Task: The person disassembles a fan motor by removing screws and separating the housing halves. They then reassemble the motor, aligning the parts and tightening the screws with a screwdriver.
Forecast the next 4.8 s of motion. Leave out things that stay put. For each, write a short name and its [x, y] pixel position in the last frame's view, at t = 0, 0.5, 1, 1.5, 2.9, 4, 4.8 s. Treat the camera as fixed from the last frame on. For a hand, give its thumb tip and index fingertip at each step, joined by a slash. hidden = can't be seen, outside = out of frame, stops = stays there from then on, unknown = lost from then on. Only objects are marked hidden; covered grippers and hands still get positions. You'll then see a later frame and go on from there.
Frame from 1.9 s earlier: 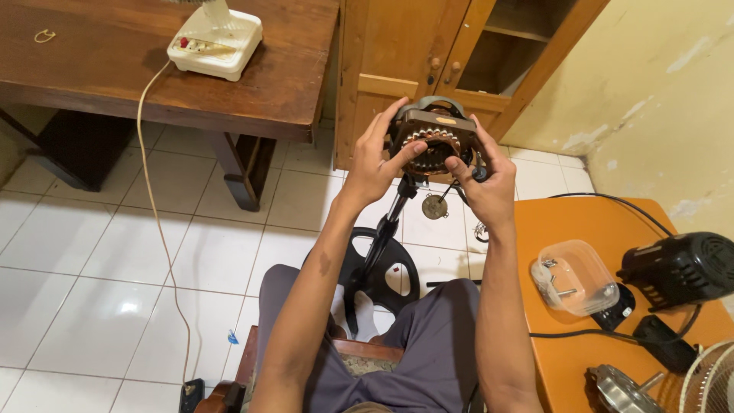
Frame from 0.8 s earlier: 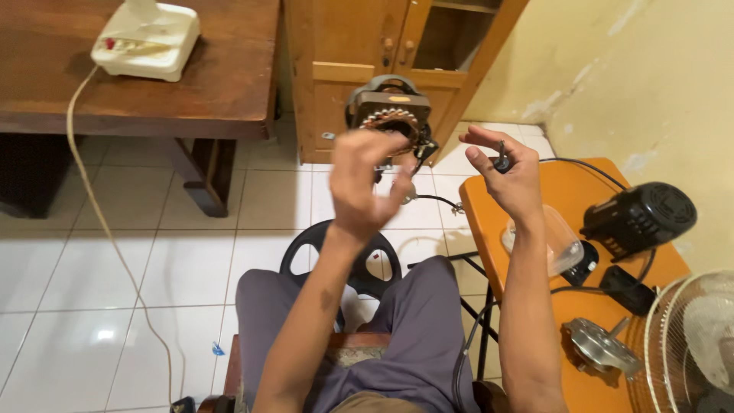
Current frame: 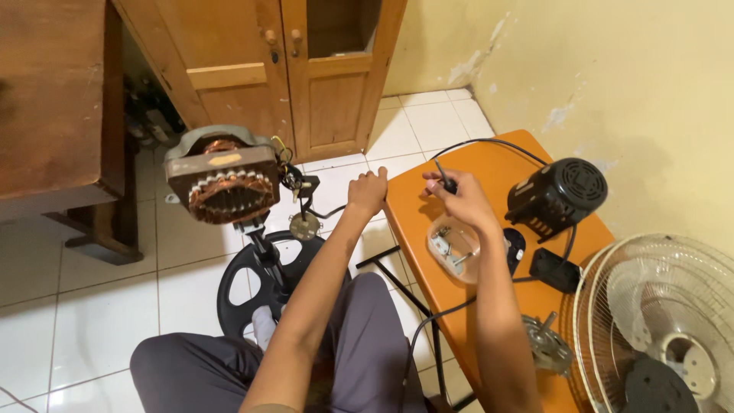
black-handled screwdriver: [446, 180] [403, 176] [411, 165] [459, 147] [536, 260] [572, 391] [549, 391]
switch and wire bundle on black cable: hidden hidden [381, 180] [437, 140] [455, 181] stops
left hand: [381, 201]/[379, 179] [352, 212]/[346, 210] [369, 164]/[356, 157] [422, 144]/[427, 127] [447, 219]/[450, 209] [523, 318]/[515, 313] [529, 323]/[512, 305]
right hand: [430, 184]/[428, 179] [403, 185]/[401, 179] [399, 172]/[398, 162] [464, 121]/[451, 112] [534, 269]/[534, 253] [559, 368]/[542, 383] [556, 360]/[545, 363]

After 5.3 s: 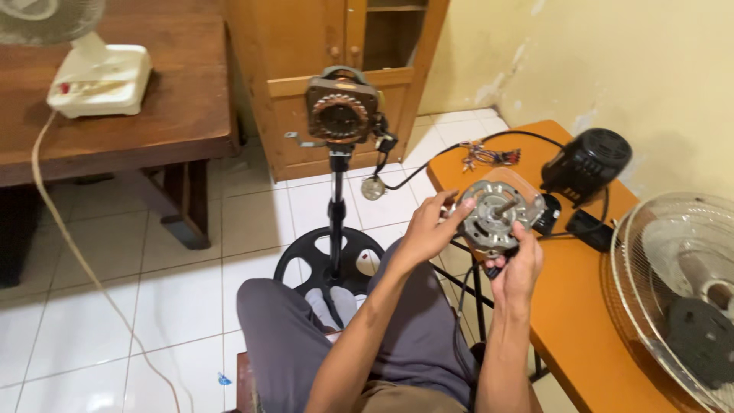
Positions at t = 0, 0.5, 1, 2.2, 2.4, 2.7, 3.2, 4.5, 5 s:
black-handled screwdriver: [494, 268] [439, 196] [434, 211] [421, 205] [420, 214] [413, 182] [402, 162] [407, 142] [407, 145]
metal motor end cover with rotor shaft: [495, 216] [388, 210] [379, 210] [366, 199] [370, 204] [357, 172] [351, 152] [366, 133] [366, 132]
fan motor stator with copper windings: [341, 109] [341, 109] [341, 109] [341, 109] [341, 109] [341, 109] [351, 98] [354, 105] [355, 106]
left hand: [470, 204]/[460, 195] [383, 206]/[392, 199] [383, 209]/[382, 181] [365, 204]/[359, 178] [373, 219]/[367, 186] [364, 196]/[358, 152] [326, 91]/[317, 61] [346, 122]/[333, 95] [328, 125]/[337, 100]
right hand: [522, 226]/[511, 232] [424, 205]/[419, 192] [407, 224]/[406, 187] [398, 214]/[397, 196] [389, 225]/[391, 207] [379, 189]/[387, 164] [369, 170]/[378, 145] [393, 132]/[387, 130] [392, 134]/[390, 124]

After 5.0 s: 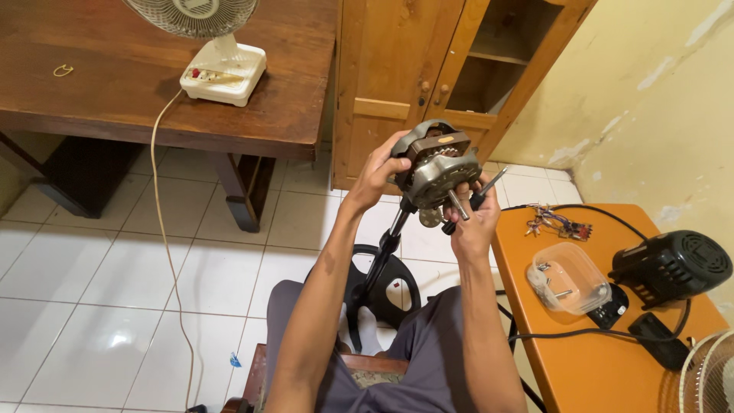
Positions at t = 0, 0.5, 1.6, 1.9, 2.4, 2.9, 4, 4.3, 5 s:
black-handled screwdriver: [477, 197] [481, 201] [469, 206] [488, 209] [473, 188] [474, 187] [475, 179] stops
metal motor end cover with rotor shaft: [445, 180] [449, 179] [440, 170] [430, 165] [423, 164] [428, 166] [429, 167] [427, 166] [425, 162]
fan motor stator with copper windings: [434, 146] [436, 149] [428, 146] [430, 136] [431, 135] [432, 138] [429, 134] stops
left hand: [406, 160]/[419, 137] [422, 181]/[416, 137] [431, 201]/[411, 140] [415, 182]/[406, 132] [394, 168]/[401, 118] [392, 137]/[399, 129] [423, 205]/[403, 133] [423, 205]/[405, 138] [420, 203]/[410, 146]
right hand: [465, 183]/[465, 172] [468, 181]/[474, 172] [441, 189]/[452, 195] [452, 203]/[468, 179] [439, 181]/[468, 146] [444, 183]/[459, 152] [454, 177]/[455, 151] [449, 178]/[454, 154] [447, 175]/[453, 149]

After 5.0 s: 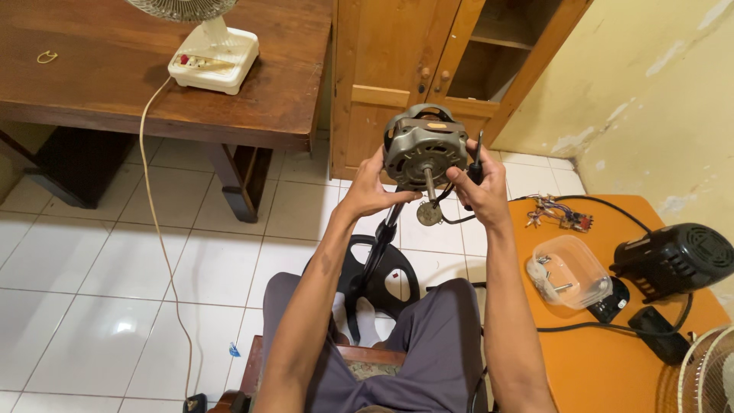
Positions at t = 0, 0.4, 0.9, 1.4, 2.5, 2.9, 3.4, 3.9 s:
black-handled screwdriver: [475, 169] [475, 170] [462, 205] [439, 205] [437, 212] [475, 222] [581, 256] [603, 270]
left hand: [420, 198]/[409, 139] [418, 191]/[407, 124] [433, 154]/[407, 109] [435, 153]/[404, 112] [421, 168]/[405, 112] [411, 195]/[386, 167] [570, 256]/[565, 236] [558, 246]/[554, 232]
right hand: [448, 169]/[455, 142] [448, 170]/[452, 143] [438, 189]/[440, 185] [408, 190]/[423, 183] [396, 202]/[421, 200] [448, 208]/[460, 203] [557, 248]/[560, 243] [589, 264]/[593, 269]

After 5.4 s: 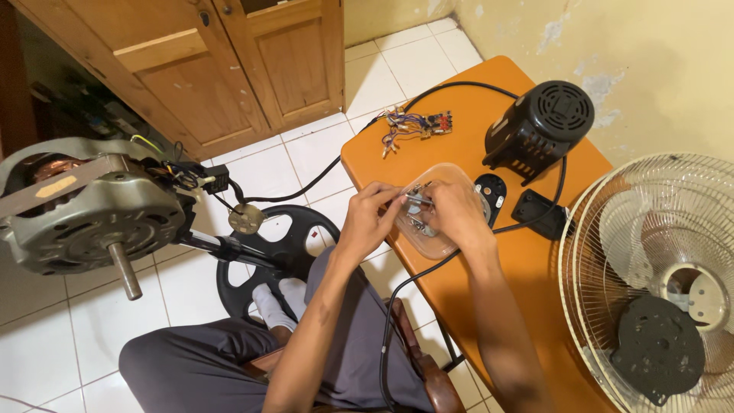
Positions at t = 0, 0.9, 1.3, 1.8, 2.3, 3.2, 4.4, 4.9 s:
black-handled screwdriver: [422, 201] [416, 206] [417, 197] [412, 207] [395, 220] [347, 257] [166, 195] [191, 205]
metal motor end cover with rotor shaft: [101, 227] [101, 227] [101, 227] [101, 227] [101, 227] [101, 227] [85, 209] [92, 214]
fan motor stator with copper windings: [67, 181] [67, 181] [67, 181] [67, 181] [67, 181] [67, 181] [45, 164] [84, 163]
left hand: [402, 199]/[403, 188] [401, 195]/[401, 186] [399, 194]/[398, 185] [398, 195]/[397, 186] [395, 189]/[392, 181] [289, 270]/[281, 262] [62, 258]/outside [39, 252]/[17, 157]
right hand: [425, 214]/[423, 195] [419, 220]/[417, 202] [426, 204]/[423, 196] [418, 218]/[416, 207] [419, 205]/[424, 201] [317, 252]/[312, 252] [120, 179]/[128, 174] [138, 182]/[148, 178]

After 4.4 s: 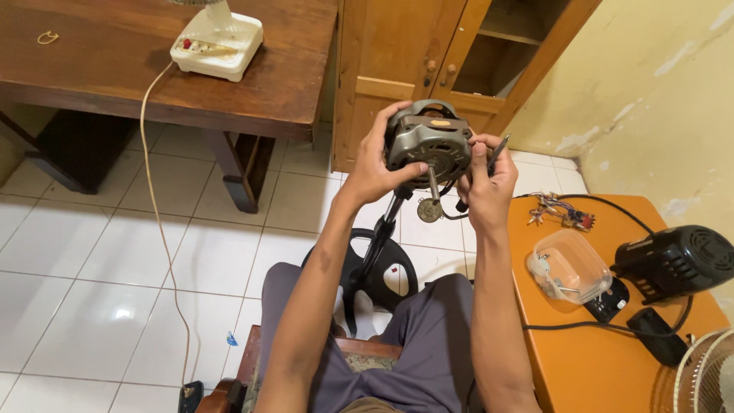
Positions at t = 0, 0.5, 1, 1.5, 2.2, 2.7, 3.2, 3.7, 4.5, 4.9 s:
black-handled screwdriver: [491, 164] [503, 176] [493, 172] [476, 210] [462, 202] stops
metal motor end cover with rotor shaft: [430, 151] [409, 157] [412, 157] [422, 147] [426, 149] stops
left hand: [428, 169]/[406, 100] [398, 161]/[402, 110] [423, 160]/[413, 106] [437, 150]/[401, 99] [421, 190]/[391, 108] [416, 191]/[392, 112] [418, 191]/[394, 111] [418, 192]/[394, 111] [419, 191]/[399, 121] [421, 193]/[399, 124]
right hand: [479, 145]/[471, 144] [489, 150]/[480, 152] [480, 148]/[472, 150] [461, 185]/[458, 183] [441, 181]/[440, 184] stops

